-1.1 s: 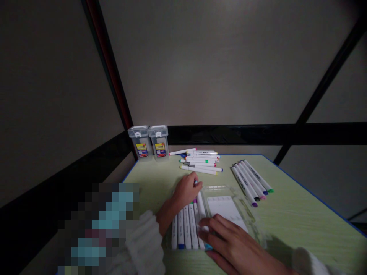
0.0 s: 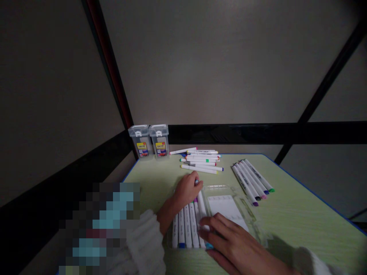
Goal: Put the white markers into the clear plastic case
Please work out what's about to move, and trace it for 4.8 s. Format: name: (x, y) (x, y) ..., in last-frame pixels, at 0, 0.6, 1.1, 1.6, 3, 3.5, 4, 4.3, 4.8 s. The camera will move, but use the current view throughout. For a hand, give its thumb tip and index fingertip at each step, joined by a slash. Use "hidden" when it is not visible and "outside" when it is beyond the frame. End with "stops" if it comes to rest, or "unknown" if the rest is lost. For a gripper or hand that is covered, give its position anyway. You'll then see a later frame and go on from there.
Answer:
white marker with teal cap: (203, 212) (203, 212) (203, 212) (203, 212) (203, 212) (204, 212) (203, 208) (205, 203) (206, 202)
left hand: (200, 182)/(199, 184) (201, 182)/(199, 183) (201, 183)/(199, 184) (201, 183)/(199, 184) (201, 181)/(198, 185) (203, 182)/(199, 184) (202, 177)/(198, 181) (199, 174)/(195, 179) (198, 173)/(197, 178)
right hand: (211, 251)/(200, 240) (210, 251)/(200, 241) (211, 250)/(200, 241) (210, 250)/(200, 242) (210, 250)/(201, 243) (208, 254)/(199, 236) (209, 252)/(200, 237) (213, 244)/(201, 231) (214, 243)/(201, 230)

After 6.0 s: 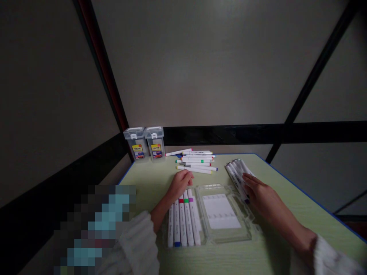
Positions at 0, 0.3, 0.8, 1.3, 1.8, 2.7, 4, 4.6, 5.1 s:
white marker with yellow cap: (194, 170) (194, 170) (194, 170) (194, 170) (194, 170) (195, 170) (195, 172) (195, 175) (195, 180)
left hand: (191, 174)/(193, 179) (191, 175)/(193, 179) (192, 175)/(194, 180) (191, 175)/(193, 180) (191, 175)/(193, 180) (190, 178)/(190, 173) (194, 181)/(191, 171) (192, 180)/(190, 173) (193, 181)/(189, 181)
right hand: (247, 185)/(239, 179) (250, 187)/(240, 183) (247, 187)/(240, 185) (247, 187)/(240, 183) (241, 189)/(233, 184) (220, 210)/(213, 211) (219, 212)/(211, 213) stops

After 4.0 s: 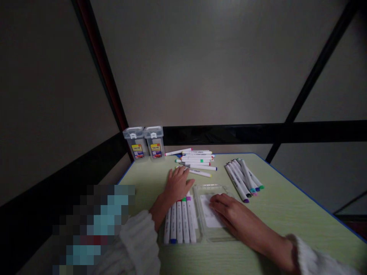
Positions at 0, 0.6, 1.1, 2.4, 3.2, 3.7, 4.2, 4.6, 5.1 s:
white marker with yellow cap: (194, 172) (194, 174) (194, 180) (200, 189) (201, 190) (201, 193) (201, 197) (199, 201) (198, 206)
left hand: (193, 180)/(190, 170) (191, 180)/(190, 173) (192, 180)/(188, 180) (190, 176)/(187, 184) (189, 176)/(185, 184) (191, 179)/(187, 185) (189, 176)/(186, 184) (185, 172)/(184, 181) (188, 175)/(190, 180)
right hand: (218, 211)/(209, 213) (217, 211)/(207, 211) (217, 211)/(208, 212) (217, 212)/(207, 210) (218, 212)/(202, 198) (218, 212)/(206, 206) (216, 216)/(208, 216) (213, 222)/(209, 224) (206, 236)/(199, 231)

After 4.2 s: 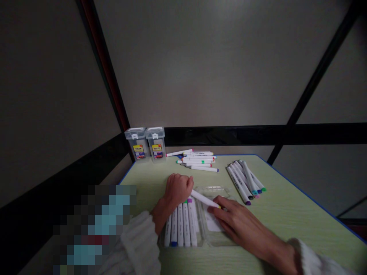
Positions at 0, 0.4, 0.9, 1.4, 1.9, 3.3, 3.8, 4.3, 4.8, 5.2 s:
white marker with yellow cap: (202, 199) (201, 202) (199, 208) (199, 209) (198, 209) (198, 212) stops
left hand: (191, 177)/(187, 185) (187, 173)/(185, 182) (189, 177)/(191, 182) (192, 179)/(194, 184) (195, 180)/(195, 184) (196, 182)/(197, 185) (196, 181)/(196, 185) (196, 182)/(197, 186) (197, 182)/(197, 185) (196, 182)/(194, 184)
right hand: (218, 218)/(210, 218) (216, 224)/(211, 226) (208, 239)/(201, 233) (207, 243)/(200, 235) (206, 248)/(197, 237) (209, 254)/(194, 227) (208, 249)/(192, 226) stops

